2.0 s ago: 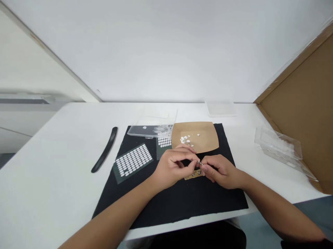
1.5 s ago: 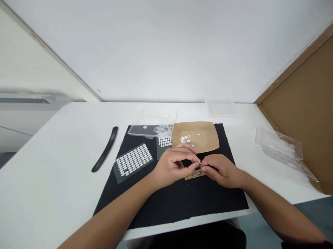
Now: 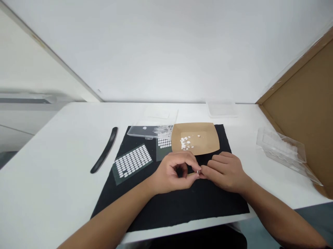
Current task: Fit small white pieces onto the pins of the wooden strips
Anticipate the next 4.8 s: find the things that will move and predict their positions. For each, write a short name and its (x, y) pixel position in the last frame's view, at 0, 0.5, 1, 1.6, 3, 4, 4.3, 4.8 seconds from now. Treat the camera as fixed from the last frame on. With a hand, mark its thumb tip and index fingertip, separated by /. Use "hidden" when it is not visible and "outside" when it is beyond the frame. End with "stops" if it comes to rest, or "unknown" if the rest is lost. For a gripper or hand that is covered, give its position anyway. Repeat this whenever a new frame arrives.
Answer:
small metal pin holder: (200, 172) (202, 170) (201, 167) (200, 165) (198, 169) (199, 170) (201, 170) (202, 171)
left hand: (198, 176)/(201, 172) (200, 174)/(204, 169) (198, 170)/(202, 169) (197, 168)/(199, 168) (196, 173)/(192, 173) (201, 174)/(197, 172) (202, 174)/(199, 173) (201, 176)/(202, 173)
right hand: (201, 173)/(205, 173) (204, 171)/(204, 173) (204, 165)/(206, 167) (205, 163)/(204, 165) (199, 170)/(199, 171) (201, 171)/(200, 174) (202, 171)/(200, 174) (202, 169)/(199, 170)

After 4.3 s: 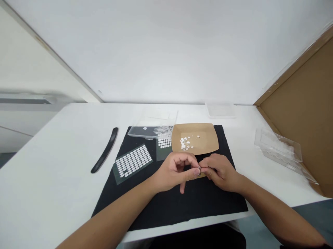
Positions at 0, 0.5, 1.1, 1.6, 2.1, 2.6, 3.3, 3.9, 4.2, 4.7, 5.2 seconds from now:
small metal pin holder: (200, 169) (201, 170) (201, 168) (201, 168) (200, 163) (200, 159) (201, 157) (201, 168) (201, 168) (204, 168) (203, 171)
left hand: (202, 173)/(199, 172) (201, 175)/(201, 172) (201, 169)/(199, 172) (196, 166)/(202, 168) (180, 144)/(182, 146) (177, 140)/(179, 140) (190, 157)/(192, 145) (203, 174)/(205, 165) (202, 172)/(204, 167) (202, 174)/(206, 170) (203, 175)/(205, 171)
right hand: (201, 169)/(200, 173) (202, 167)/(198, 169) (207, 161)/(201, 166) (205, 166)/(200, 168) (203, 164)/(200, 164) (204, 161)/(201, 160) (206, 160)/(198, 157) (203, 171)/(199, 173) (204, 169)/(203, 173) (204, 170)/(200, 166) (206, 173)/(202, 170)

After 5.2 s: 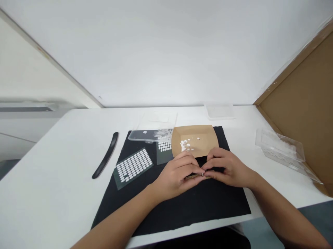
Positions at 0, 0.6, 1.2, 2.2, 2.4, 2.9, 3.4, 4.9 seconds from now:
small metal pin holder: (214, 173) (214, 173) (214, 173) (214, 173) (214, 173) (214, 171) (207, 169) (201, 169)
left hand: (204, 178)/(205, 174) (204, 180)/(204, 177) (204, 187)/(202, 173) (200, 181)/(198, 174) (200, 180)/(197, 175) (201, 180)/(198, 176) (204, 177)/(202, 171) (199, 169)/(200, 169)
right hand: (206, 176)/(203, 173) (206, 178)/(205, 178) (210, 176)/(207, 178) (209, 176)/(208, 176) (211, 179)/(209, 176) (212, 175)/(214, 174) (205, 175)/(209, 170) (204, 170)/(204, 170)

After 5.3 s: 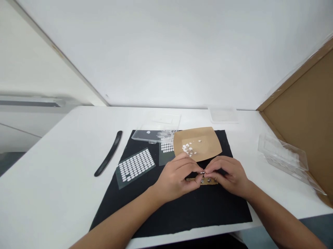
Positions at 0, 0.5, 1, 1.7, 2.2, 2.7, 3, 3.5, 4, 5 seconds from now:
small metal pin holder: (203, 173) (205, 170) (206, 167) (204, 168) (202, 171) stops
left hand: (201, 173)/(203, 173) (201, 174)/(202, 173) (200, 165)/(205, 160) (200, 171)/(206, 171) (201, 170)/(203, 172) (199, 170)/(202, 173) (199, 174)/(202, 173) (201, 175)/(203, 173) (200, 175)/(205, 172) (200, 176)/(199, 173)
right hand: (207, 174)/(206, 174) (204, 177)/(201, 169) (207, 170)/(205, 170) (205, 171)/(204, 173) (202, 174)/(204, 176) (201, 177)/(204, 179) (202, 177)/(205, 179) (203, 176)/(206, 178) (205, 173)/(207, 175) (207, 170)/(209, 175)

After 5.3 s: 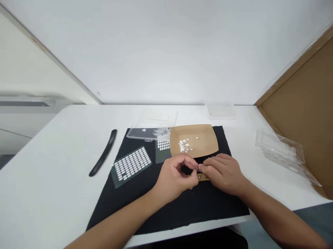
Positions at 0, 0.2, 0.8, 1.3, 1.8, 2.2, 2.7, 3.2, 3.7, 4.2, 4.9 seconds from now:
small metal pin holder: (198, 169) (198, 169) (199, 168) (200, 167) (201, 166) (201, 165) (201, 161) (200, 163) (199, 161) (200, 163) (200, 165)
left hand: (198, 174)/(196, 170) (198, 175)/(196, 170) (200, 175)/(197, 168) (202, 172)/(198, 168) (201, 170)/(203, 166) (203, 169)/(202, 167) (198, 164)/(200, 162) stops
right hand: (204, 167)/(205, 174) (204, 167)/(207, 175) (203, 167)/(206, 173) (203, 166)/(207, 172) (205, 165)/(207, 170) (205, 165)/(204, 168) (202, 166)/(201, 164) (202, 165)/(202, 164) (201, 167)/(201, 168) (205, 166)/(202, 169) (206, 166)/(204, 172)

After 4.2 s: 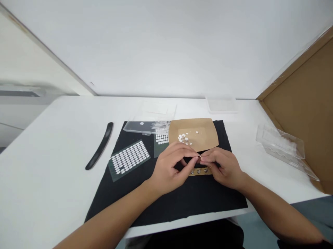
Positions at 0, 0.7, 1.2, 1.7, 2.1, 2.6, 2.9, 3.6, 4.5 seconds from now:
left hand: (196, 158)/(201, 159) (196, 158)/(199, 159) (196, 158)/(199, 158) (195, 160)/(198, 161) (194, 162)/(197, 164) (195, 164)/(196, 165) (196, 164)/(197, 164) (198, 165)/(198, 163) (201, 166)/(200, 165)

